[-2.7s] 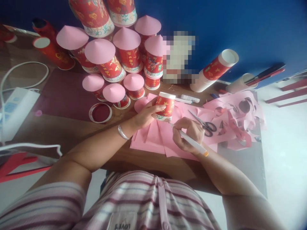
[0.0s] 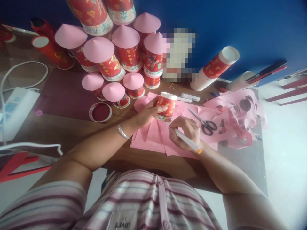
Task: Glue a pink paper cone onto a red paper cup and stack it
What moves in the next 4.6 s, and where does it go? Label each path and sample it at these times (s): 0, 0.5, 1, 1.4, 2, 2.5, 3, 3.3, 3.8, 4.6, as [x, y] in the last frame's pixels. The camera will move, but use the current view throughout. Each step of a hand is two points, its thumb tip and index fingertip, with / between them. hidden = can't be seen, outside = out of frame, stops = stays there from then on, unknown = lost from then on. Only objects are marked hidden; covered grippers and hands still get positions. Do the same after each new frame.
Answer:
left hand: [168, 106]/[169, 101] [164, 103]/[167, 100] [163, 102]/[167, 99] [163, 102]/[167, 100] [163, 103]/[168, 100] [164, 102]/[166, 100] [163, 99]/[167, 99] [161, 100]/[165, 98] [166, 102]/[165, 98] [167, 102]/[167, 98]

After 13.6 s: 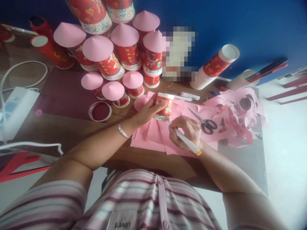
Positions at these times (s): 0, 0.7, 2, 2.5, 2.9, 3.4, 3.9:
left hand: [166, 100]/[167, 99] [167, 101]/[166, 99] [163, 97]/[165, 97] [161, 96]/[164, 96] [166, 103]/[165, 92] [164, 98]/[164, 96] [167, 99]/[165, 95]
right hand: [172, 126]/[171, 130] [171, 125]/[170, 129] [170, 130]/[170, 133] [169, 131]/[169, 135] [169, 132]/[168, 136] [169, 129]/[169, 131] [169, 126]/[168, 129]

